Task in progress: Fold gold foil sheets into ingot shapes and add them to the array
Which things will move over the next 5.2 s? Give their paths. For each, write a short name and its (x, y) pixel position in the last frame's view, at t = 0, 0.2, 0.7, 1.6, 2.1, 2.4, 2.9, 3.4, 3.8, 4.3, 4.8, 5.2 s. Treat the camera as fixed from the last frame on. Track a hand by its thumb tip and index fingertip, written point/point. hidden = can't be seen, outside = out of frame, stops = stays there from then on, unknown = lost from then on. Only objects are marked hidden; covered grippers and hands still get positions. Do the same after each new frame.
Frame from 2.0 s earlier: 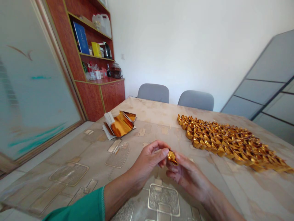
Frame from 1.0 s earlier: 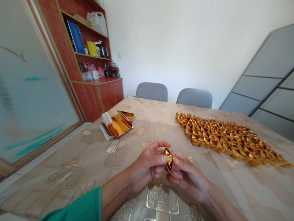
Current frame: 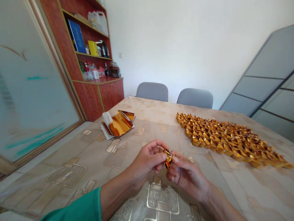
left hand: (171, 155)/(167, 151) (168, 153)/(167, 150) (168, 160)/(167, 151) (170, 161)/(170, 152) (169, 157)/(168, 149) (168, 157)/(169, 150) (166, 157)/(169, 149) (165, 152)/(167, 147) (166, 151)/(166, 147) (167, 156)/(165, 151) (168, 162)/(164, 151) (169, 162)/(168, 148)
right hand: (174, 159)/(171, 158) (172, 159)/(169, 157) (173, 161)/(170, 158) (173, 158)/(169, 156) (173, 159)/(169, 156) (174, 159)/(169, 156) (174, 160)/(169, 156) (173, 160)/(170, 158) (173, 159)/(171, 158) (170, 160)/(168, 160) (170, 161)/(168, 159) (173, 156)/(169, 152)

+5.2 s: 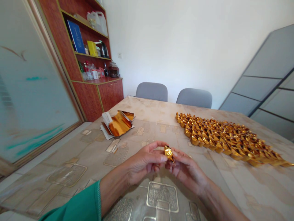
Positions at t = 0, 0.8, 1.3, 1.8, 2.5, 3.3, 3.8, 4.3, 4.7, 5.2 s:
folded gold foil piece: (169, 153) (165, 161) (170, 156) (167, 153) (168, 163) (167, 158) (165, 152) (173, 156) (172, 161) (172, 163)
left hand: (168, 160)/(167, 147) (166, 164)/(168, 151) (168, 161)/(171, 150) (171, 159)/(167, 147) (170, 158)/(168, 153) (167, 158)/(164, 154) (166, 152)/(163, 148) (168, 152)/(170, 150) (169, 159)/(168, 151) (172, 163)/(168, 153)
right hand: (172, 155)/(168, 151) (169, 157)/(166, 156) (174, 156)/(171, 154) (175, 148)/(172, 152) (168, 155)/(169, 159) (169, 159)/(168, 152) (174, 150)/(169, 146) (177, 150)/(174, 154) (176, 155)/(172, 161) (175, 157)/(172, 162)

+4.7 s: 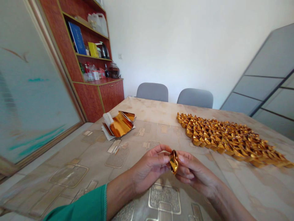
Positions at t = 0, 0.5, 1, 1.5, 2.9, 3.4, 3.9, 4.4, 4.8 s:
folded gold foil piece: (174, 162) (174, 164) (173, 159) (175, 161) (172, 164) (171, 162) (173, 160) (172, 158) (176, 157)
left hand: (171, 160)/(170, 152) (174, 165)/(169, 154) (169, 158)/(169, 152) (170, 157)/(173, 158) (170, 161)/(170, 154) (172, 159)/(168, 154) (169, 154)/(170, 151) (170, 155)/(170, 149) (169, 151)/(174, 147)
right hand: (178, 156)/(174, 162) (177, 158)/(174, 164) (176, 156)/(183, 165) (177, 155)/(178, 163) (177, 156)/(179, 165) (175, 156)/(179, 164) (177, 155)/(177, 161) (176, 152)/(177, 162) (177, 156)/(173, 156)

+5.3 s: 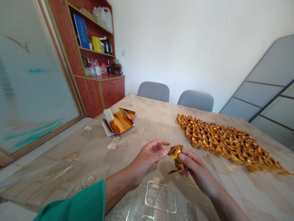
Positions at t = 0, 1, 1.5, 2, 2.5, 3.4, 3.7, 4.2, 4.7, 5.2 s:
folded gold foil piece: (177, 157) (171, 160) (170, 158) (169, 151) (169, 151) (168, 149) (168, 150) (168, 148) (168, 149) (172, 157)
left hand: (170, 153)/(170, 147) (172, 155)/(167, 156) (167, 148)/(163, 151) (170, 152)/(167, 151) (172, 156)/(165, 154) (168, 151)/(161, 150) (168, 151)/(162, 151) (169, 150)/(165, 149) (161, 143)/(161, 145) (171, 154)/(168, 152)
right hand: (177, 155)/(174, 163) (169, 155)/(172, 166) (177, 164)/(172, 156) (172, 154)/(177, 160) (171, 155)/(176, 161) (174, 153)/(175, 156) (174, 153)/(175, 159) (174, 151)/(174, 154) (178, 151)/(173, 158) (176, 152)/(179, 155)

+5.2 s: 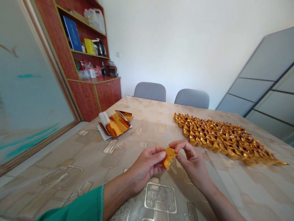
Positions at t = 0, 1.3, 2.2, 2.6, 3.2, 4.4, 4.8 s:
folded gold foil piece: (169, 157) (167, 153) (166, 150) (167, 152) (166, 151) (161, 147) (162, 145)
left hand: (168, 154)/(166, 152) (166, 155)/(160, 161) (164, 153)/(161, 149) (166, 153)/(161, 151) (165, 153)/(164, 149) (162, 150)/(157, 151) (164, 152)/(159, 152)
right hand: (174, 152)/(177, 154) (172, 153)/(168, 149) (172, 152)/(169, 145) (173, 149)/(169, 145) (176, 149)/(171, 144) (169, 157)/(166, 145) (169, 161)/(162, 152)

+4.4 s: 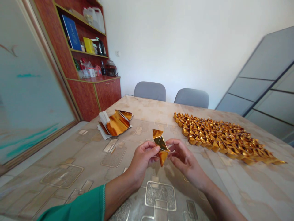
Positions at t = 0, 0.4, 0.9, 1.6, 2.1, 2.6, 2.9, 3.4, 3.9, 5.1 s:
folded gold foil piece: (161, 146) (162, 144) (163, 145) (162, 145) (165, 147) (162, 147) (162, 146) (162, 147) (164, 153) (164, 148)
left hand: (162, 148)/(157, 150) (164, 151)/(159, 151) (165, 149)/(161, 151) (167, 153)/(163, 156) (168, 154)/(165, 154) (164, 150)/(160, 151) (165, 150)/(159, 152) (164, 148)/(158, 147) (165, 154)/(165, 158) (163, 147)/(157, 149)
right hand: (169, 155)/(166, 144) (169, 159)/(162, 151) (168, 156)/(167, 158) (167, 152)/(170, 157) (168, 154)/(174, 147) (171, 148)/(169, 144) (169, 151)/(169, 145) (168, 156)/(166, 155) (168, 154)/(167, 156) (171, 158)/(169, 158)

